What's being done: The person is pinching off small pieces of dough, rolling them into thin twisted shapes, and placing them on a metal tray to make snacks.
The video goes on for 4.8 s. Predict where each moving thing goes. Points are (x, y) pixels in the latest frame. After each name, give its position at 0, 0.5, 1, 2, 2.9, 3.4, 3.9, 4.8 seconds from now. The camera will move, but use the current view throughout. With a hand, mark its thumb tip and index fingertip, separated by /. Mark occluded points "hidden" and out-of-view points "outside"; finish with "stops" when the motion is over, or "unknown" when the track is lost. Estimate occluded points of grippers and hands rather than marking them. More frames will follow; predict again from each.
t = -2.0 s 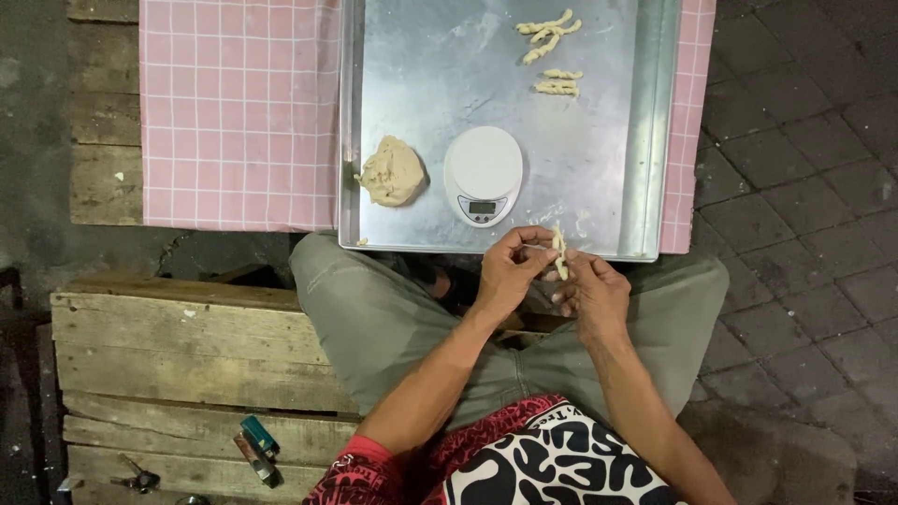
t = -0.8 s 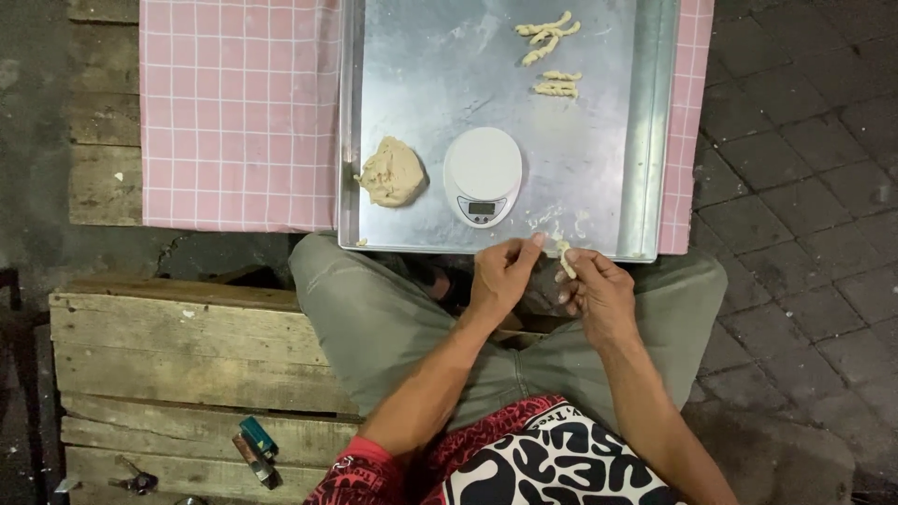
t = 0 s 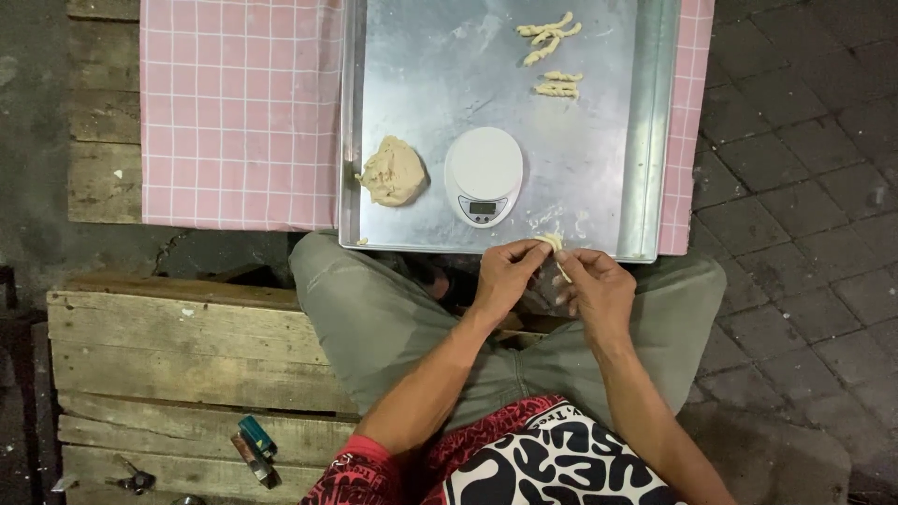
left hand: (546, 246)/(548, 247) (554, 247)/(552, 243) (553, 248)/(545, 238) (554, 253)/(550, 238) (551, 246)/(547, 234) (551, 251)/(553, 230) (549, 243)/(552, 229) (560, 253)/(558, 241)
right hand: (559, 252)/(565, 257) (561, 251)/(563, 260) (558, 255)/(562, 251) (561, 251)/(563, 246) (563, 256)/(565, 250) (580, 264)/(578, 247) (588, 261)/(583, 244) (564, 264)/(567, 254)

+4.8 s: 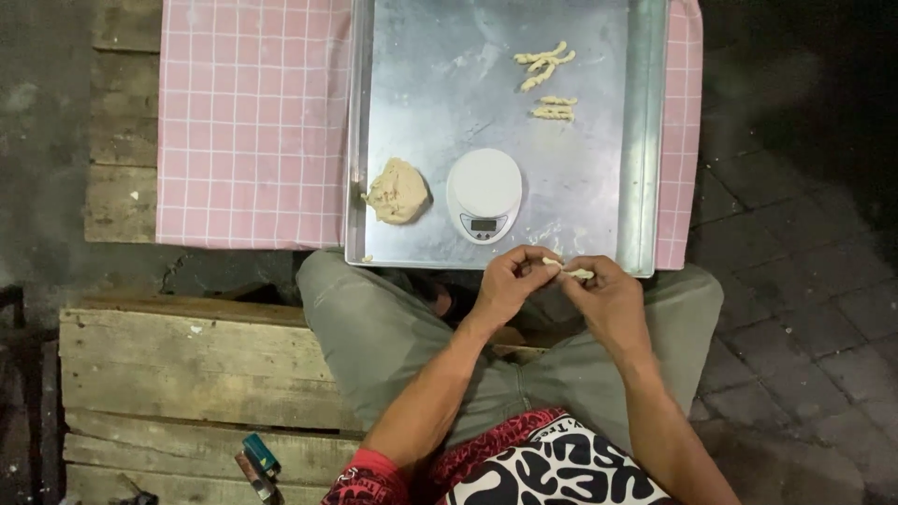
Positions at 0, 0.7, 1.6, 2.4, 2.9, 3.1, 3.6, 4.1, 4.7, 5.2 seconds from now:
small piece of dough: (568, 269) (561, 262) (521, 275) hidden hidden hidden (522, 313) (533, 311) hidden hidden
left hand: (560, 269)/(557, 258) (481, 222)/(476, 214) (521, 265)/(518, 261) (525, 269)/(525, 272) (532, 272)/(534, 275) (533, 270)/(536, 278) (517, 259)/(547, 270) (515, 272)/(553, 250) (554, 268)/(557, 264) (577, 204)/(590, 194)
right hand: (564, 280)/(566, 270) (570, 266)/(562, 265) (524, 281)/(531, 251) (526, 282)/(529, 263) (524, 285)/(526, 259) (522, 285)/(526, 257) (518, 308)/(521, 252) (547, 317)/(554, 236) (651, 199)/(694, 164) (649, 193)/(685, 192)

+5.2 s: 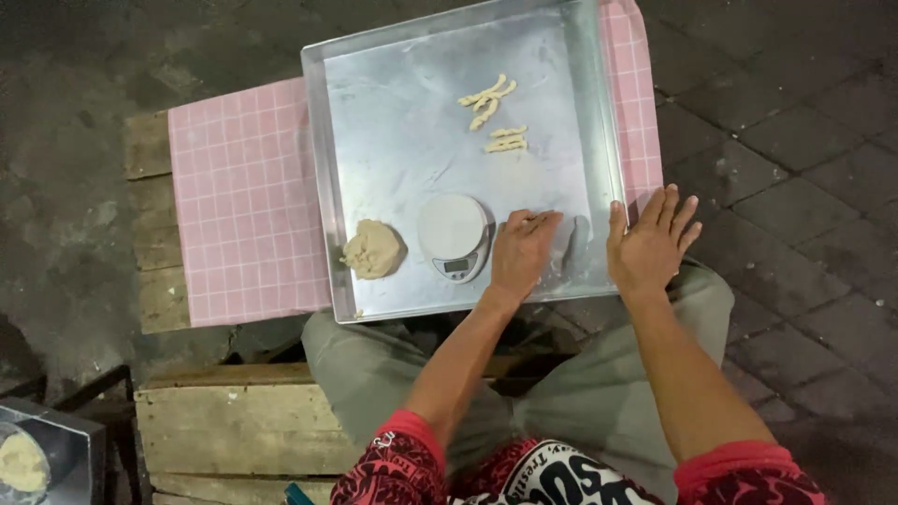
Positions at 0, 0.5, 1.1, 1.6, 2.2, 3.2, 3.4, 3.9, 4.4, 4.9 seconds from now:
left hand: (548, 230)/(558, 218) (582, 232)/(563, 187) (589, 243)/(559, 190) (598, 257)/(567, 208) (600, 230)/(569, 184) (554, 191)/(558, 187) (563, 210)/(565, 177) (585, 227)/(568, 184) (594, 215)/(574, 169) (596, 211)/(575, 165)

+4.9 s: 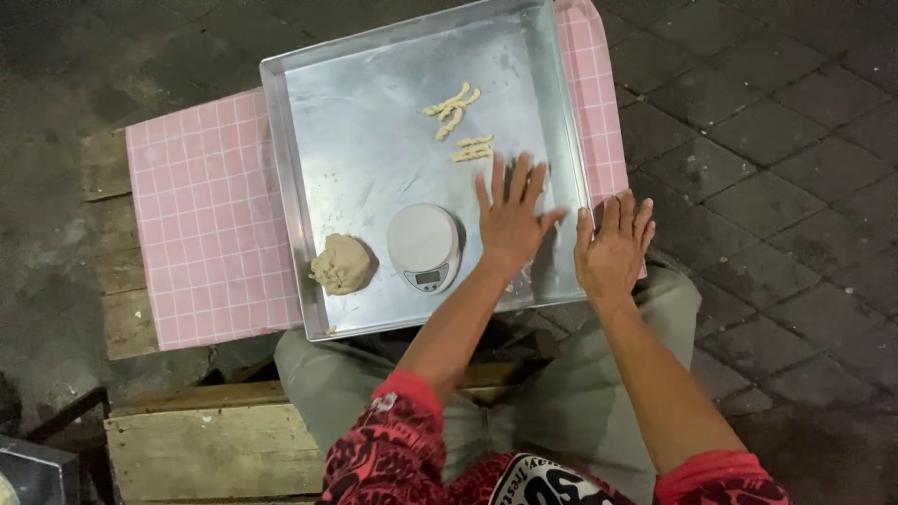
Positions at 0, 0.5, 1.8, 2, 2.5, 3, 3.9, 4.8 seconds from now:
small piece of dough: hidden (514, 218) (497, 288) (490, 291) (485, 294) (486, 298) (488, 302) (479, 315)
left hand: (563, 213)/(540, 167) (491, 231)/(502, 197) (481, 291)/(489, 291) (484, 299)/(483, 291) (489, 306)/(484, 295) (485, 304)/(479, 296) (482, 310)/(475, 297) (478, 319)/(481, 310)
right hand: (581, 213)/(612, 201) (584, 211)/(611, 200) (506, 292)/(509, 285) (501, 299)/(504, 291) (497, 303)/(499, 299) (492, 307)/(496, 300) (495, 311)/(499, 304) (493, 324)/(494, 315)

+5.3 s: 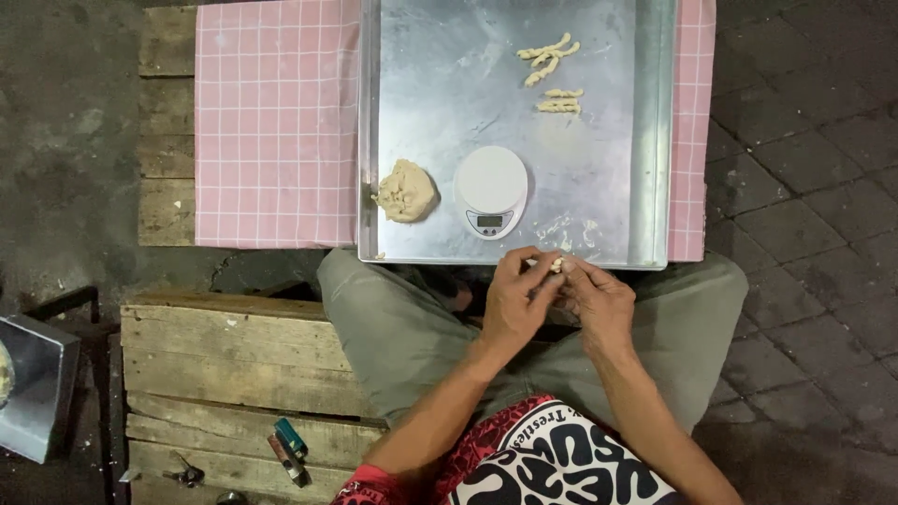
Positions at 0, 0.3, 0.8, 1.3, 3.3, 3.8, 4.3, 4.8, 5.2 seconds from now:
small piece of dough: (557, 265) (551, 270) (542, 276) (539, 271) (562, 277) hidden hidden hidden hidden
left hand: (553, 270)/(555, 248) (544, 276)/(556, 258) (531, 272)/(534, 272) (535, 269)/(531, 266) (551, 216)/(605, 222) (554, 266)/(570, 256) (499, 243)/(515, 201) (570, 282)/(538, 227) (571, 279)/(538, 224)
right hand: (565, 264)/(565, 262) (550, 265)/(555, 261) (547, 279)/(551, 268) (539, 279)/(544, 267) (599, 235)/(586, 204) (548, 275)/(552, 210) (550, 258)/(552, 234) (569, 172)/(607, 136) (564, 183)/(603, 146)

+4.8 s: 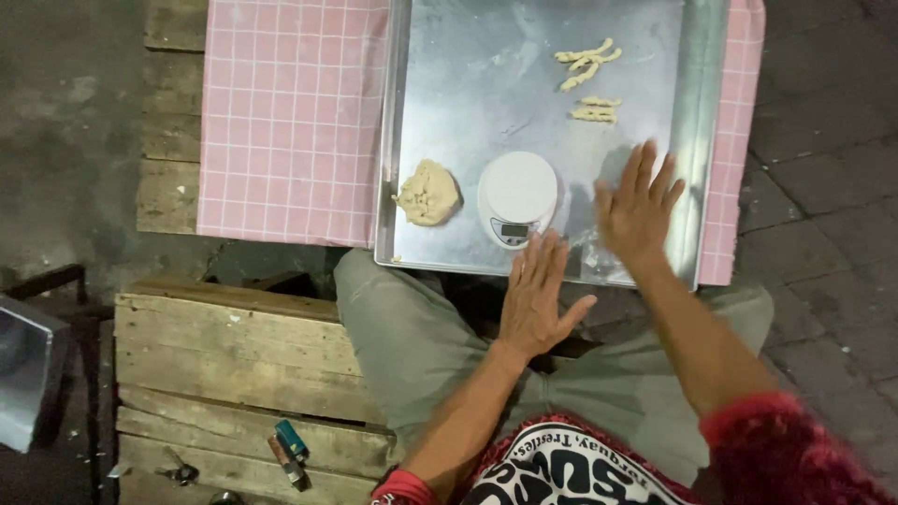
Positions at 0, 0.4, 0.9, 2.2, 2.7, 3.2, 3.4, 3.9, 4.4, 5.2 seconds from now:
small piece of dough: hidden hidden hidden hidden (626, 184) (602, 227) (567, 264) (575, 270) stops
left hand: (596, 302)/(566, 243) (597, 298)/(566, 239) (596, 298)/(564, 237) (593, 301)/(563, 236) (596, 298)/(577, 250) (570, 270)/(575, 266) (565, 261)/(568, 265) (569, 274)/(574, 268) (576, 282)/(582, 271) (572, 278)/(570, 267)
right hand: (596, 184)/(638, 150) (590, 195)/(633, 160) (578, 195)/(619, 154) (558, 206)/(590, 158) (639, 187)/(642, 169) (603, 220)/(607, 218) (577, 266)/(577, 263) (584, 277)/(586, 276) (585, 280)/(591, 276) (585, 276)/(591, 271)

